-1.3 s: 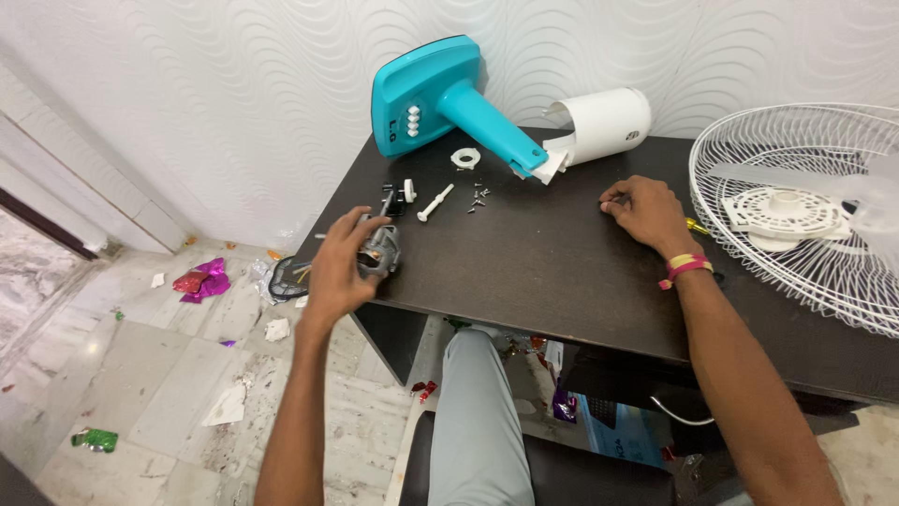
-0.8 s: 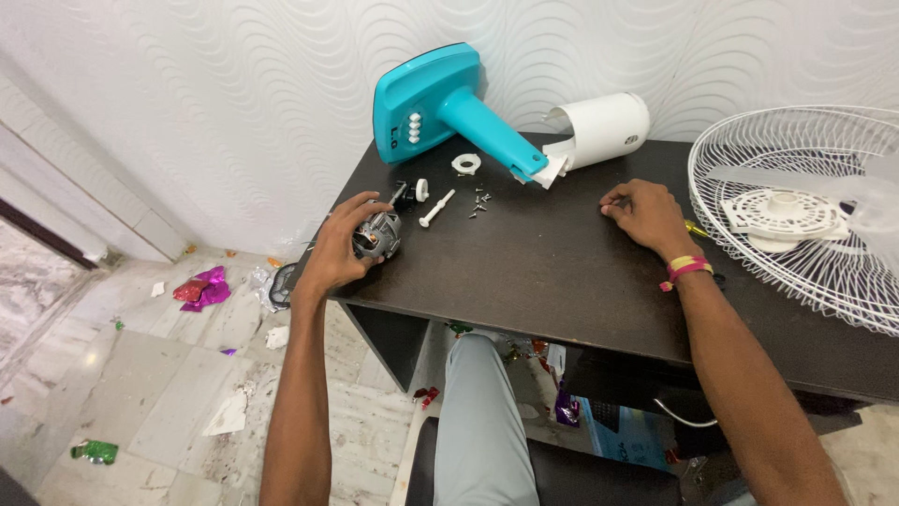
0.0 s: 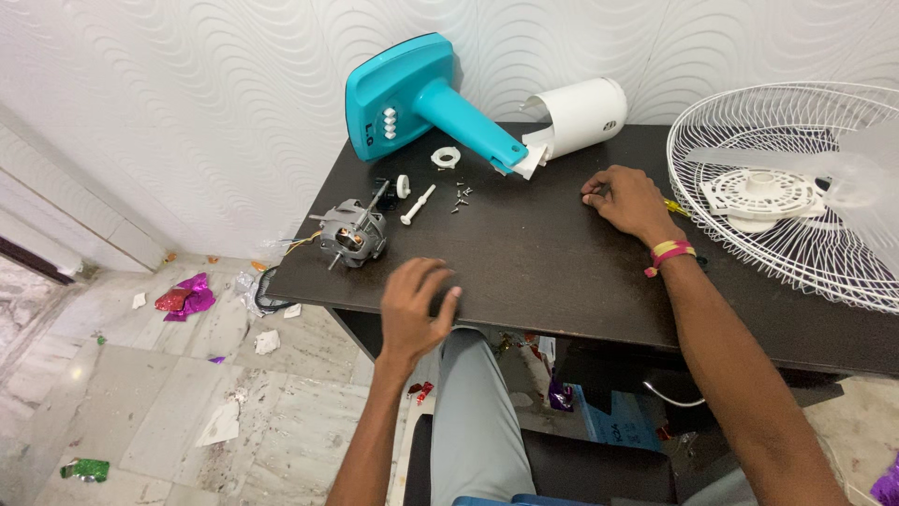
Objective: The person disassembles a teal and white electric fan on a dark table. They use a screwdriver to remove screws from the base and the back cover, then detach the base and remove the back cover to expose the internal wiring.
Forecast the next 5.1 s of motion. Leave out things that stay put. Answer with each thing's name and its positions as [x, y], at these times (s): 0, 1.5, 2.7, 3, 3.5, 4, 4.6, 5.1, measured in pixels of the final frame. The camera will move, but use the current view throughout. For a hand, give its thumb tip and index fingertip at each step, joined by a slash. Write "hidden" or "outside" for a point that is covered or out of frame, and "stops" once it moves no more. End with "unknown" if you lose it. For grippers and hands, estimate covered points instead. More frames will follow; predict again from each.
teal fan base and stand: [428, 103] [433, 108] [459, 63] [460, 57] [536, 67] [495, 63] [479, 69] [500, 72]
white plastic motor cover: [579, 115] [579, 115] [579, 115] [579, 115] [579, 115] [591, 118] [572, 124] [728, 47]
long metal bolt: hidden hidden hidden hidden [542, 211] [516, 211] [505, 209] [511, 215]
left hand: [456, 290]/[448, 274] [477, 118]/[457, 131] [537, 119]/[474, 86] [540, 122]/[488, 90] [553, 156]/[530, 120] [515, 154]/[506, 121] [500, 150]/[494, 120] [511, 155]/[507, 125]
right hand: [587, 203]/[589, 195] [586, 203]/[588, 196] [587, 189]/[587, 184] [607, 173]/[601, 172] [624, 206]/[634, 185] [593, 183]/[605, 132] [611, 156]/[607, 150] [777, 103]/[772, 96]

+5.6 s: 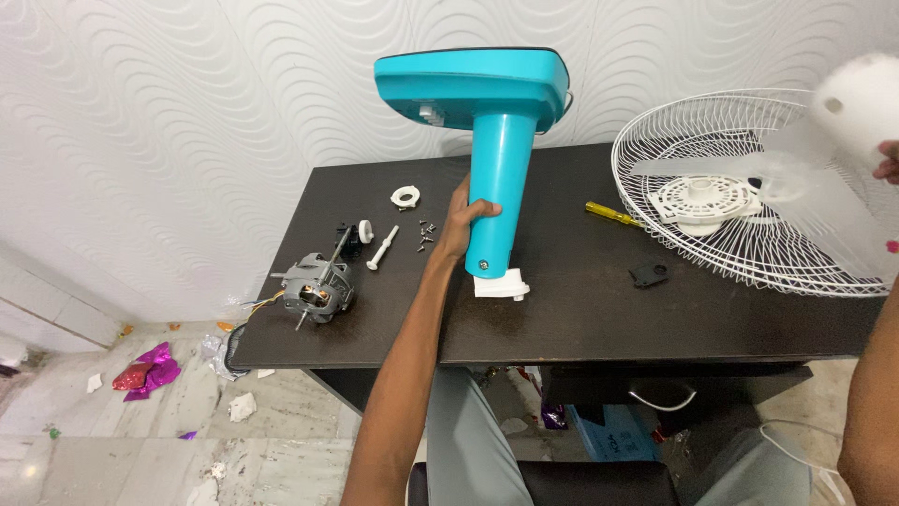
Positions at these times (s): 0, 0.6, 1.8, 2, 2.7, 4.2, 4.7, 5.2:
teal fan base and stand: [500, 126] [524, 141] [535, 166] stops
white plastic motor cover: [861, 110] [861, 132] hidden hidden hidden hidden hidden hidden
yellow screwdriver: [614, 214] [614, 214] [591, 217] [598, 200] [562, 242] [555, 248] [552, 249] [561, 247]
long metal bolt: [483, 264] [498, 265] [523, 265] [523, 263] [544, 269] stops
left hand: [492, 210]/[495, 171] [516, 208]/[511, 180] [536, 222]/[523, 217] [517, 244]/[504, 236] [537, 261]/[530, 258] [542, 270]/[540, 260] stops
right hand: [855, 137]/[855, 138] [762, 177]/[760, 176] [603, 242]/[609, 202] [602, 206]/[609, 193] [574, 220]/[565, 195] [557, 250]/[541, 211] [562, 235]/[551, 199] [570, 238]/[557, 206]

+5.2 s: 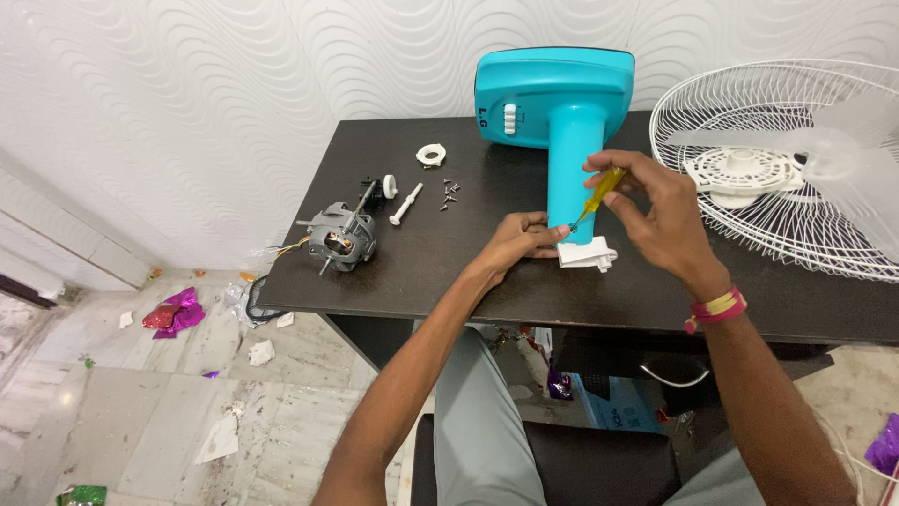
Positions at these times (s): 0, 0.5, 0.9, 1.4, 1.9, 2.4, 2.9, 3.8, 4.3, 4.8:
yellow screwdriver: [598, 194] [600, 193] [595, 191] [589, 188] [589, 189] [594, 194] [593, 192] [598, 186] [643, 217] [623, 228]
long metal bolt: [573, 228] [574, 229] [570, 229] [565, 226] [565, 226] [567, 227] [564, 227] [567, 228] [559, 209] [559, 209]
right hand: [603, 196]/[593, 161] [600, 194]/[590, 157] [594, 187]/[586, 155] [582, 189]/[574, 160] [571, 202]/[576, 166] [571, 198]/[581, 175] [578, 191]/[581, 158] [607, 181]/[602, 146] [613, 216]/[619, 214] [589, 231]/[604, 212]

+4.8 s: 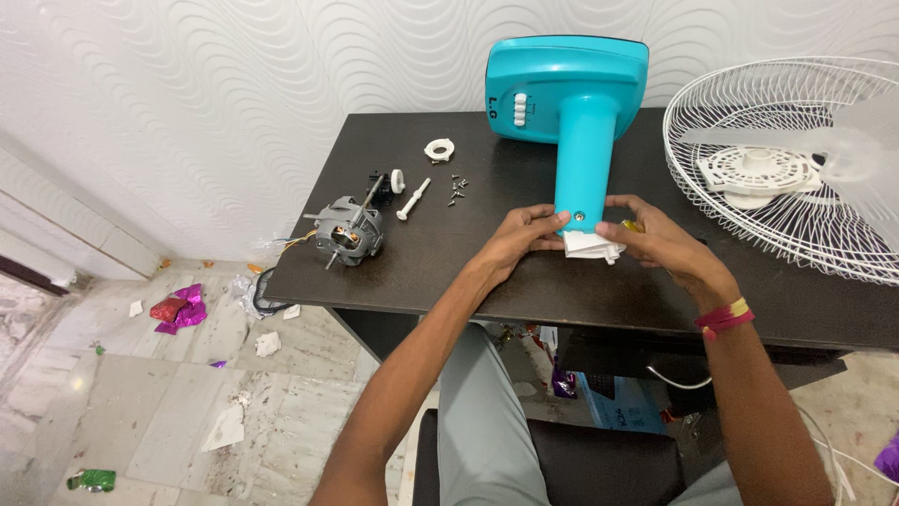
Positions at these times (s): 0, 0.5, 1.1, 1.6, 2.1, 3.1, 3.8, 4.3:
yellow screwdriver: [634, 226] [638, 213] [602, 202] [601, 189] [586, 187] [644, 217] [629, 222] [618, 223]
long metal bolt: [579, 216] [579, 216] [579, 216] [556, 197] [556, 210] hidden hidden hidden
left hand: [564, 214]/[563, 216] [543, 202]/[557, 207] [550, 199]/[553, 206] [554, 205]/[558, 211] [556, 208]/[559, 216] [544, 201]/[555, 205] [536, 193]/[551, 196] [552, 206]/[562, 190]
right hand: [599, 229]/[614, 209] [602, 219]/[613, 190] [571, 216]/[568, 184] [571, 194]/[572, 191] [571, 197]/[575, 186] [622, 220]/[619, 213] [581, 223]/[594, 190] [565, 236]/[600, 209]

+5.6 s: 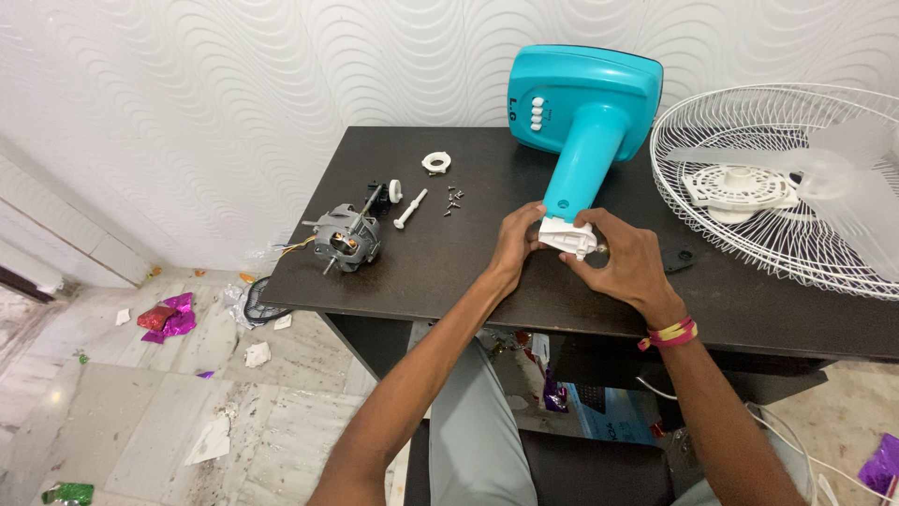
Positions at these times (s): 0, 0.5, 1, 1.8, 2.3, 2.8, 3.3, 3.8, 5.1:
teal fan base and stand: [593, 124] [568, 106] [546, 110] [559, 110] stops
yellow screwdriver: [601, 247] [600, 234] [599, 221] [659, 239] stops
long metal bolt: hidden hidden hidden hidden [637, 187] [622, 195] [607, 201] [594, 208] [579, 250]
left hand: [539, 205]/[554, 206] [558, 229]/[528, 181] [533, 205]/[521, 176] [536, 205]/[548, 201] [534, 206]/[548, 201] [539, 208]/[554, 203] [533, 203]/[549, 203] stops
right hand: [563, 256]/[577, 225] [574, 254]/[561, 230] [594, 234]/[596, 207] [563, 230]/[564, 218] [567, 225]/[568, 213] [574, 227]/[574, 211] [600, 213]/[626, 191] [598, 227]/[598, 219] [582, 252]/[578, 241]

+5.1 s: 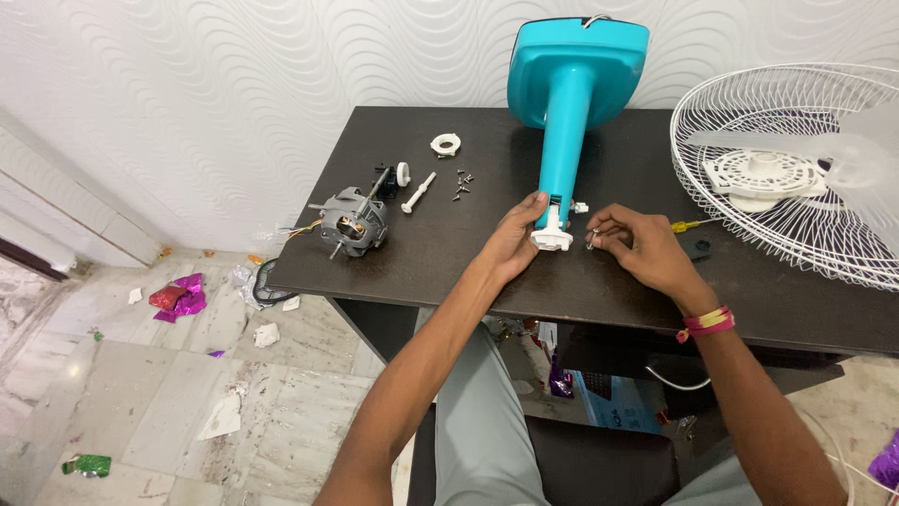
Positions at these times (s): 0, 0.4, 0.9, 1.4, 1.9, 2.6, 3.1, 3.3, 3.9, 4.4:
long metal bolt: [591, 238] [600, 237] [603, 250] [614, 261] [604, 249] [612, 213] [600, 220] stops
small metal nut: [589, 246] [593, 243] [597, 253] [604, 267] [593, 249] [596, 217] [592, 219] stops
left hand: [542, 192]/[560, 192] [542, 194]/[558, 193] [544, 195]/[560, 193] [547, 196]/[557, 194] [579, 217]/[544, 184] [598, 237]/[586, 206] [586, 223]/[592, 213] stops
right hand: [594, 240]/[591, 228] [588, 251]/[592, 233] [599, 244]/[591, 240] [646, 262]/[625, 234] [617, 253]/[619, 244] [624, 214]/[624, 203] [621, 219]/[614, 223] [642, 204]/[613, 217] [609, 228]/[629, 205] [602, 228]/[606, 215]

